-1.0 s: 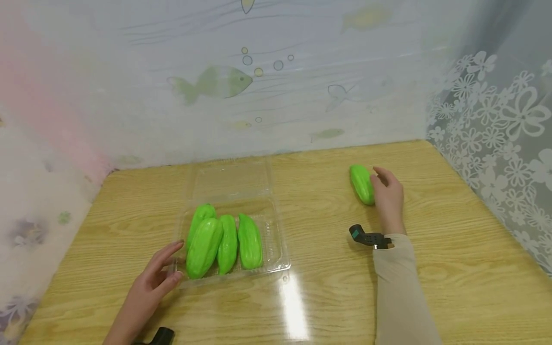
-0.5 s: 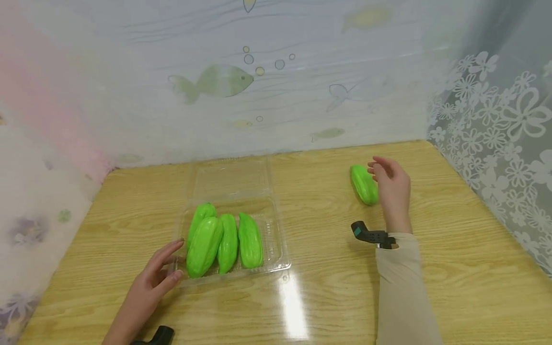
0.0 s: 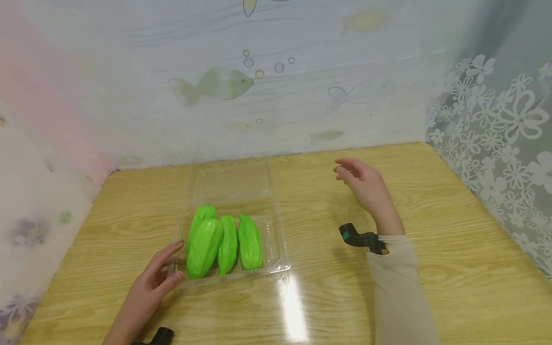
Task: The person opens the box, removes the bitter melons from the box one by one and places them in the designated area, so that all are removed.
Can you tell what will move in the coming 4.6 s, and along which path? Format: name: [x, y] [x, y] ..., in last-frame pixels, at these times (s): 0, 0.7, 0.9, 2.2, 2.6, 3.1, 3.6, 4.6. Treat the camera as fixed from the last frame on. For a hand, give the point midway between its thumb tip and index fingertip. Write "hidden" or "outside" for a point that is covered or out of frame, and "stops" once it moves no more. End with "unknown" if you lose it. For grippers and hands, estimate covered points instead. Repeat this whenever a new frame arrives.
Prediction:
green bitter melon: [250, 243] [250, 243] [250, 243] [250, 243] [241, 238] [240, 236] [243, 227] [254, 211]
right hand: [333, 165] [282, 178] [269, 184] [229, 241] [229, 244] [233, 236] [241, 238] [249, 207]

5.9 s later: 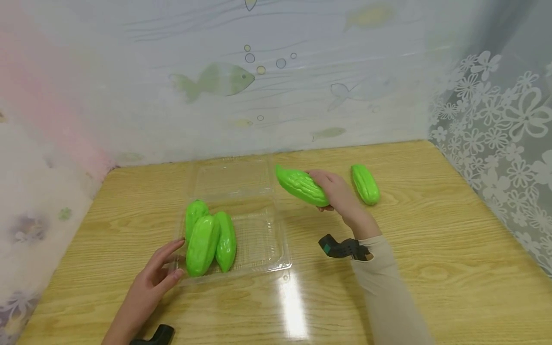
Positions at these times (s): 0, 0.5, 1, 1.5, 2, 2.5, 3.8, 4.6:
green bitter melon: [303, 186] [315, 177] [327, 172] [353, 165] [371, 158] [377, 161] [385, 171] [383, 174]
right hand: [304, 172] [319, 169] [331, 164] [356, 158] [381, 156] [386, 159] [390, 170] [386, 174]

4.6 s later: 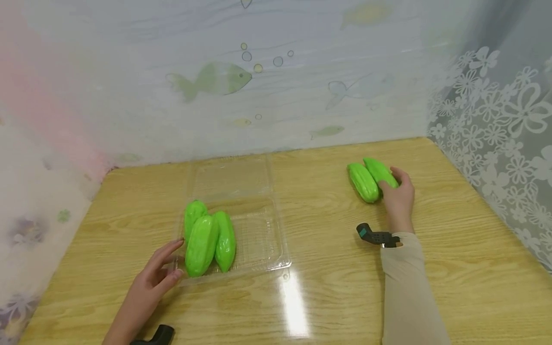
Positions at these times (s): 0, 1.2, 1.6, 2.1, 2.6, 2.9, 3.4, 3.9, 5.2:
right hand: [385, 172] [387, 160] [377, 155] [344, 151] [310, 157] [287, 168] [253, 188] [229, 213] [206, 232]

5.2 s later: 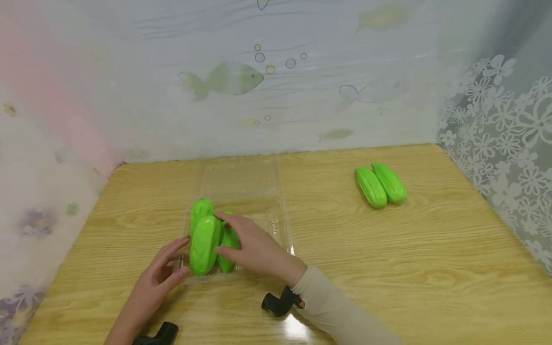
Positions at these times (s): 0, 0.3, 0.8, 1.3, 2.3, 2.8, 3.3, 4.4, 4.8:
green bitter melon: [205, 245] [205, 247] [202, 250] [205, 252] [222, 248] [237, 246] [255, 215] [270, 198] [286, 189]
right hand: [213, 231] [213, 233] [207, 238] [203, 241] [220, 244] [235, 230] [257, 207] [278, 183] [292, 174]

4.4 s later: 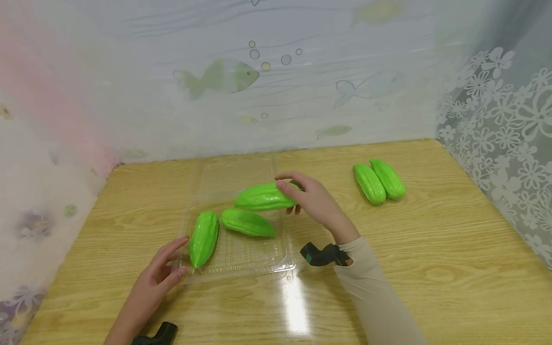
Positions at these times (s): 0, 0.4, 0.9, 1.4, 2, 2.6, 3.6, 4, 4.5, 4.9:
green bitter melon: [267, 196] [283, 187] [303, 170] [328, 160] [362, 147] [377, 148] [425, 156] [423, 165] [422, 171] [412, 170]
right hand: [274, 182] [289, 172] [315, 159] [340, 150] [373, 145] [391, 147] [426, 160] [426, 169] [424, 175] [417, 173]

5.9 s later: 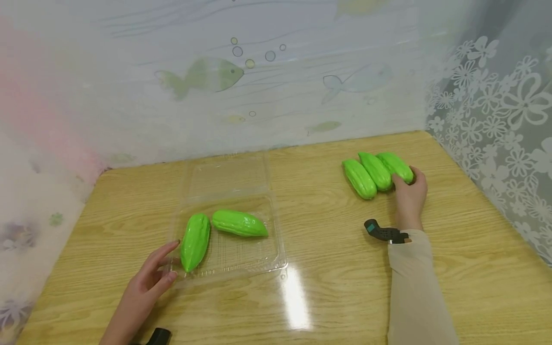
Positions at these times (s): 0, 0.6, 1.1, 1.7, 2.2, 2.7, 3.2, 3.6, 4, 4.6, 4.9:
right hand: [401, 168] [400, 165] [407, 165] [405, 157] [370, 144] [322, 148] [282, 168] [255, 187] [241, 207] [232, 220] [232, 224]

